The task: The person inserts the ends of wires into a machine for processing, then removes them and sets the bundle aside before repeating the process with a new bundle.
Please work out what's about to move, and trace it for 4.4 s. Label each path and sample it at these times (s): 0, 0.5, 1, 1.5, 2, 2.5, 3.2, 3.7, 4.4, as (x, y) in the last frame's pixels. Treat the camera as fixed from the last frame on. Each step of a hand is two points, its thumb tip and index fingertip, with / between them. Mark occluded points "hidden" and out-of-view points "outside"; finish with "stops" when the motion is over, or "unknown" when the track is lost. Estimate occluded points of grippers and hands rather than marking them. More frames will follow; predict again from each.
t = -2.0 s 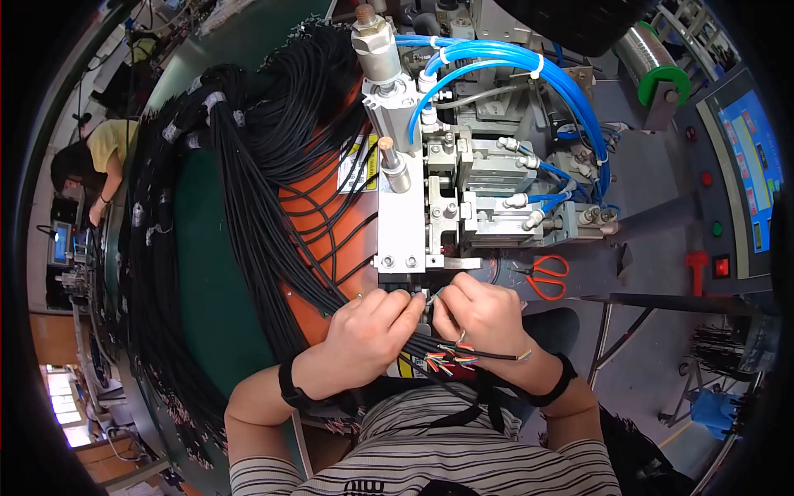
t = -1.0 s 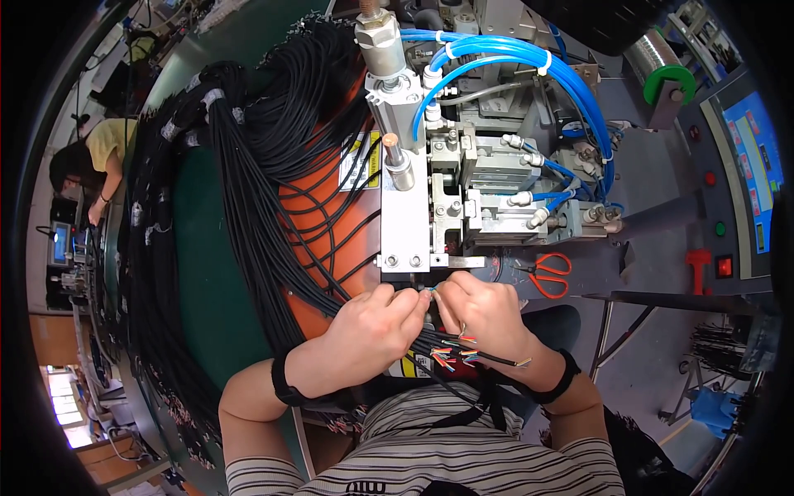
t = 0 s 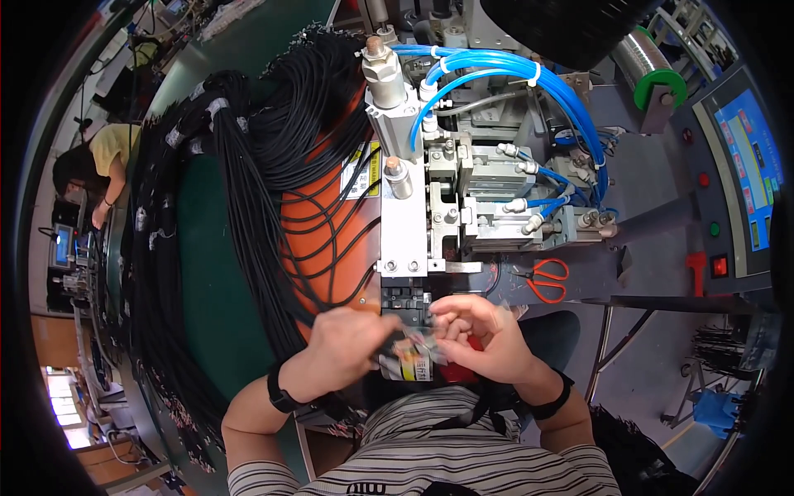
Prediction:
left hand: (391, 357)/(402, 332) (403, 350)/(404, 318) (405, 350)/(408, 321) (409, 357)/(415, 323) (407, 367)/(423, 337) (416, 360)/(413, 339) (408, 350)/(408, 339) (410, 342)/(401, 346) (398, 333)/(418, 299)
right hand: (438, 340)/(429, 314) (447, 309)/(435, 301) (461, 296)/(446, 289) (445, 322)/(427, 312) (428, 336)/(423, 329) (422, 331)/(420, 312) (435, 324)/(419, 312) (433, 322)/(422, 312) (436, 307)/(441, 301)

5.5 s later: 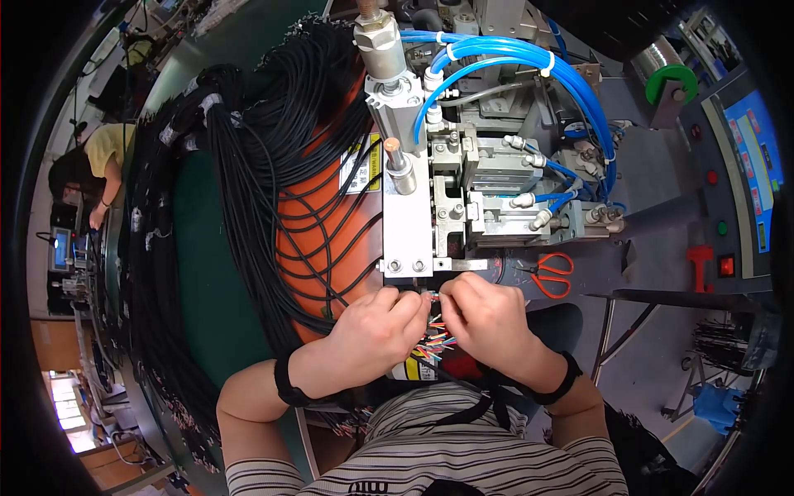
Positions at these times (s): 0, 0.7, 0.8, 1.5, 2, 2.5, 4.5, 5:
left hand: (404, 329)/(425, 298) (388, 342)/(429, 303) (391, 343)/(430, 303) (378, 328)/(398, 295) (389, 341)/(393, 307) (416, 330)/(424, 302) (400, 336)/(424, 298) (407, 334)/(435, 299)
right hand: (445, 300)/(447, 292) (442, 298)/(445, 294) (442, 296)/(445, 292) (443, 297)/(444, 292) (419, 324)/(408, 308) (444, 309)/(434, 298) (442, 305)/(447, 301) (445, 306)/(447, 299)

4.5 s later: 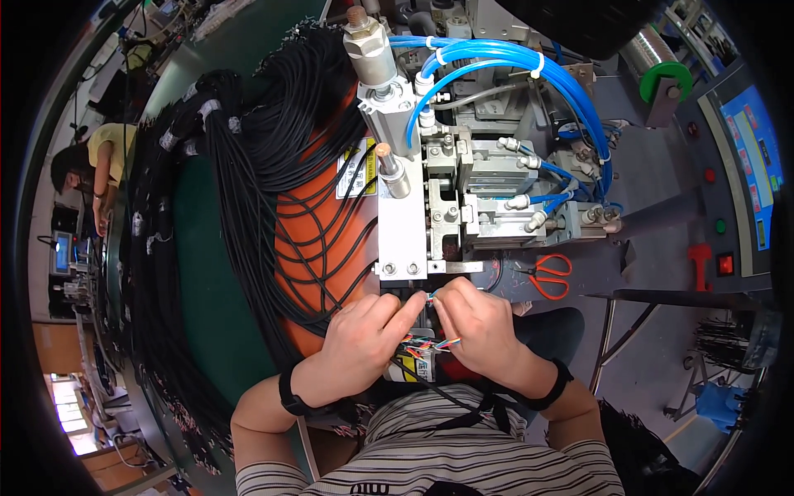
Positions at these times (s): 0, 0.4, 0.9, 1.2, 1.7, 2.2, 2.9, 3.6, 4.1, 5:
left hand: (396, 335)/(418, 298) (402, 333)/(429, 299) (404, 330)/(422, 297) (402, 333)/(421, 301) (371, 323)/(380, 293) (383, 345)/(385, 308) (419, 332)/(422, 312) (416, 343)/(409, 328) (412, 340)/(410, 327) (403, 334)/(423, 304)
right hand: (437, 305)/(441, 300) (440, 305)/(442, 298) (439, 299)/(440, 292) (436, 296)/(441, 293) (436, 305)/(437, 296) (425, 318)/(420, 302) (435, 322)/(424, 307) (436, 315)/(419, 306) (435, 309)/(440, 306) (439, 308)/(440, 299)

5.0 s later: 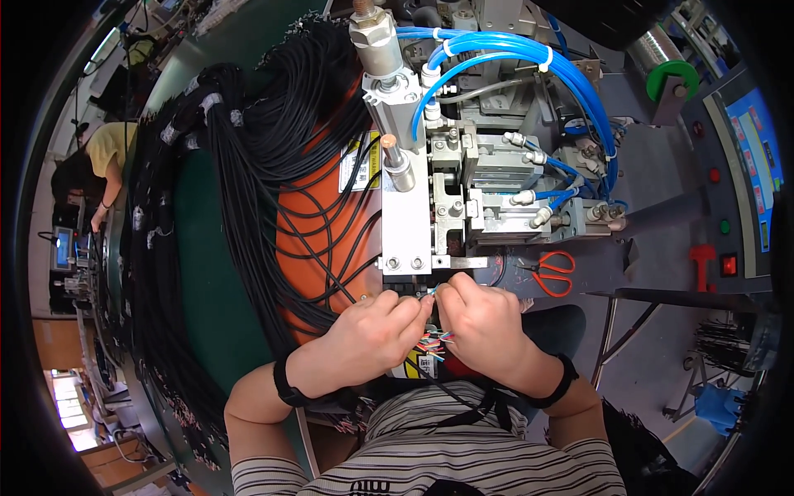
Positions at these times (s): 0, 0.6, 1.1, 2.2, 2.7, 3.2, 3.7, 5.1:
left hand: (406, 329)/(426, 298) (387, 315)/(402, 288) (403, 333)/(405, 304) (416, 330)/(417, 315) (414, 337)/(415, 320) (410, 344)/(418, 325) (401, 334)/(422, 296) (380, 324)/(395, 292)
right hand: (443, 303)/(444, 294) (444, 291)/(445, 286) (428, 318)/(421, 298) (429, 317)/(425, 296) (440, 309)/(422, 301) (436, 312)/(435, 307) (440, 301)/(445, 297) (441, 310)/(440, 295)

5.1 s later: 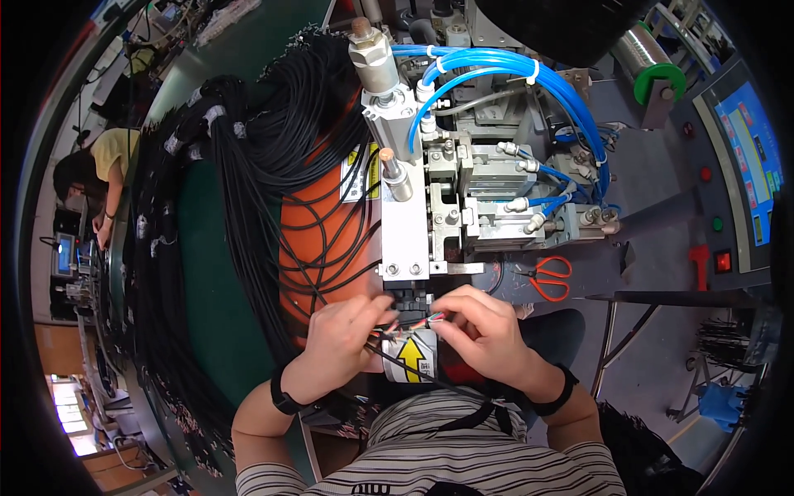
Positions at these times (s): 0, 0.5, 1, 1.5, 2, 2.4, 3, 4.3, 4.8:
left hand: (381, 331)/(395, 299) (416, 336)/(418, 316) (413, 337)/(411, 322) (410, 338)/(411, 325) (407, 341)/(410, 328) (406, 337)/(405, 330) (415, 351)/(415, 333) (398, 343)/(428, 307) (401, 338)/(429, 301)
right hand: (440, 316)/(438, 301) (443, 316)/(427, 305) (429, 320)/(428, 298) (443, 311)/(427, 303) (440, 311)/(429, 306) (438, 310)/(429, 308) (443, 319)/(439, 319) (441, 306)/(444, 302) (441, 306)/(443, 299)

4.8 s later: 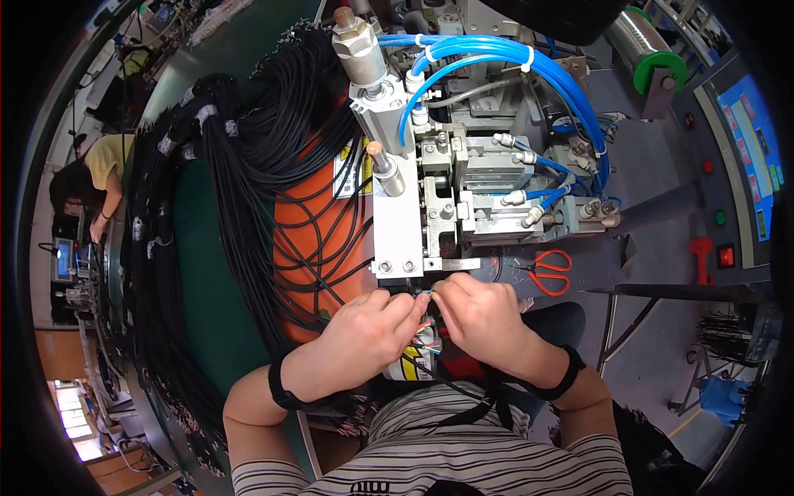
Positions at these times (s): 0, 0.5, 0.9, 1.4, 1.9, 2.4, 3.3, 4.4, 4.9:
left hand: (398, 334)/(426, 297) (371, 324)/(384, 292) (392, 338)/(393, 317) (411, 334)/(411, 318) (410, 337)/(411, 317) (410, 339)/(408, 328) (403, 345)/(405, 336) (395, 333)/(422, 298) (395, 337)/(425, 301)
right hand: (438, 301)/(440, 295) (441, 302)/(441, 294) (429, 312)/(420, 303) (433, 316)/(421, 305) (429, 316)/(420, 298) (437, 316)/(424, 308) (435, 316)/(424, 316) (439, 300)/(441, 298) (439, 301)/(441, 298)

